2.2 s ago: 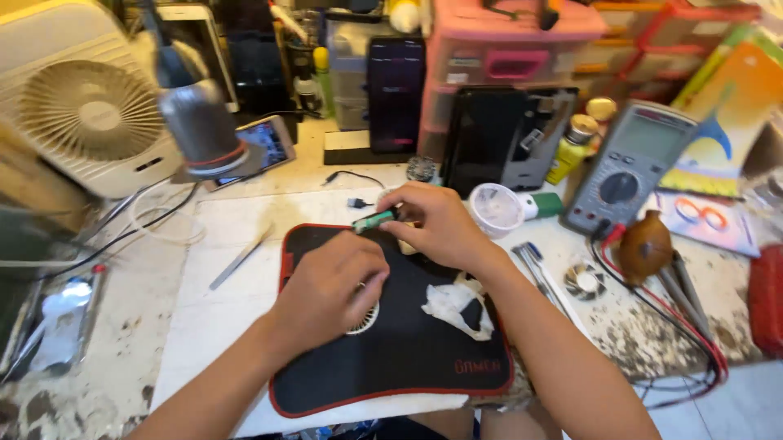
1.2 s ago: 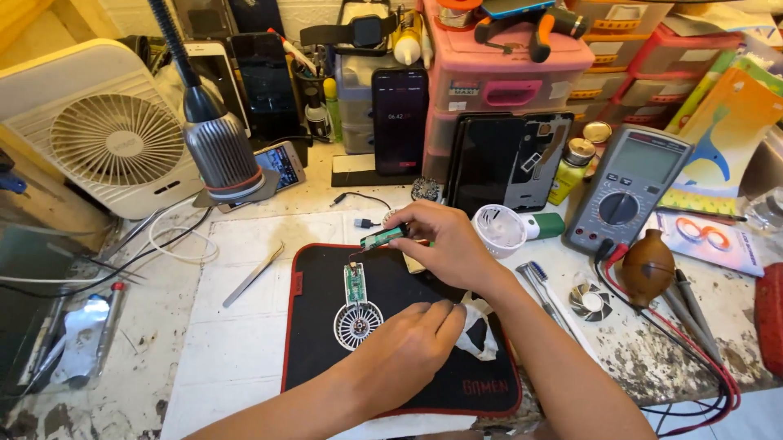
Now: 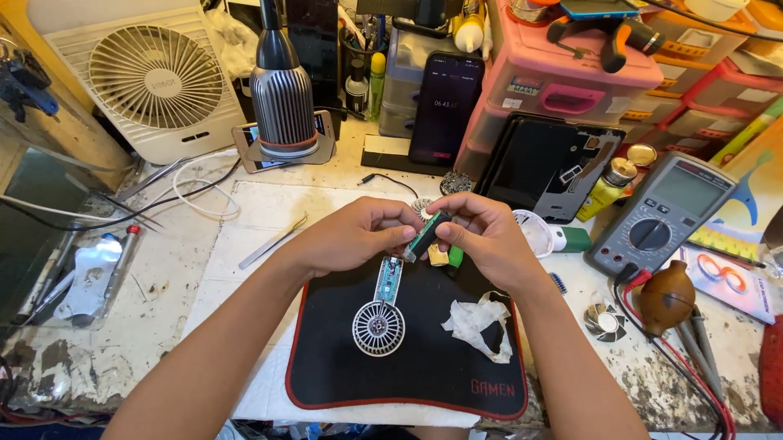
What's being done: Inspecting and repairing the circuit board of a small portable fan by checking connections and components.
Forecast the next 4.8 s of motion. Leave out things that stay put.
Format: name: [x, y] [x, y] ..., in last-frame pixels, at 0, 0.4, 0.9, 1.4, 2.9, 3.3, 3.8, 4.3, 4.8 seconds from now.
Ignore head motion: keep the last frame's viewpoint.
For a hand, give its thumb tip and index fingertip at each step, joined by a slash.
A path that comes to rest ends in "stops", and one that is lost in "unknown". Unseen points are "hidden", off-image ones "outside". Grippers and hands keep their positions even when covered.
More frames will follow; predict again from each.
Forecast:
green cylindrical battery: [426, 235] [430, 236] [437, 232] [441, 215] [449, 222] [449, 222] [442, 215] [438, 213] [417, 221]
white mini fan housing with circuit board: [382, 313] [382, 315] [383, 315] [388, 288] [391, 289] [391, 290] [389, 287] [388, 300] [391, 301]
left hand: [414, 230]/[430, 235] [416, 233]/[434, 238] [423, 251]/[434, 239] [422, 229]/[424, 221] [423, 225]/[436, 223] [424, 226]/[438, 222] [405, 210]/[426, 195] [394, 233]/[416, 233] [416, 240]/[419, 217]
right hand: [436, 227]/[430, 205] [439, 228]/[435, 208] [444, 224]/[435, 204] [451, 213]/[445, 190] [466, 213]/[459, 195] [467, 211]/[455, 192] [459, 207]/[447, 182] [455, 209]/[449, 177] [420, 230]/[429, 196]

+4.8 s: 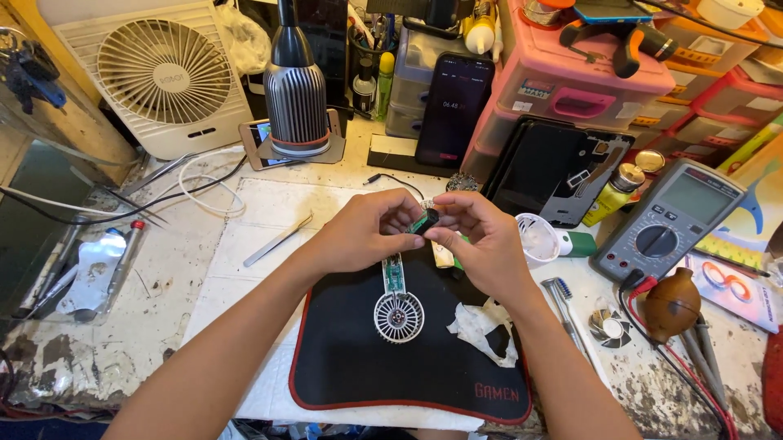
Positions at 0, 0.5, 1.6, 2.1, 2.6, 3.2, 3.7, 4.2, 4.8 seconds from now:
green cylindrical battery: [423, 224] [417, 222] [418, 212] [414, 206] [402, 209] [381, 198] [378, 198] [387, 200] [399, 209]
white mini fan housing with circuit board: [396, 303] [396, 303] [395, 299] [394, 300] [393, 300] [391, 293] [392, 292] [386, 279] [395, 293]
left hand: [422, 242]/[426, 220] [415, 239]/[420, 216] [410, 226]/[417, 204] [410, 226]/[418, 203] [414, 206]/[413, 213] [393, 185]/[395, 203] [388, 184]/[388, 201] [411, 189]/[389, 200] [420, 204]/[395, 211]
right hand: [427, 233]/[436, 198] [438, 218]/[432, 215] [435, 219]/[433, 220] [434, 223]/[431, 224] [417, 234]/[413, 235] [405, 254]/[401, 253] [404, 257]/[399, 256] [423, 224]/[421, 214] [412, 235]/[410, 231]

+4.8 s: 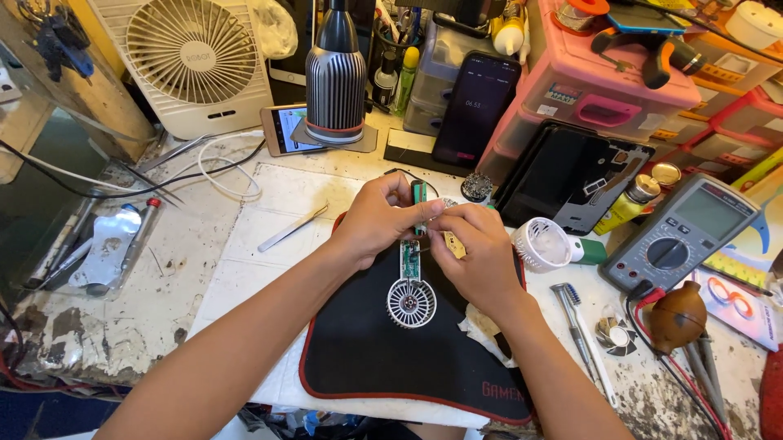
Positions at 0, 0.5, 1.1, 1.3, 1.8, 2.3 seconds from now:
green cylindrical battery: [420, 205] [421, 214] [420, 209] [419, 211] [419, 216] [404, 194]
left hand: [443, 202]/[415, 207] [438, 197]/[423, 215] [434, 189]/[423, 210] [433, 192]/[424, 214] [427, 193]/[432, 212] [413, 174]/[407, 190]
right hand: [431, 232]/[430, 228] [435, 238]/[437, 239] [436, 234]/[435, 235] [432, 236]/[433, 239] [431, 237]/[435, 242] [454, 216]/[454, 197]

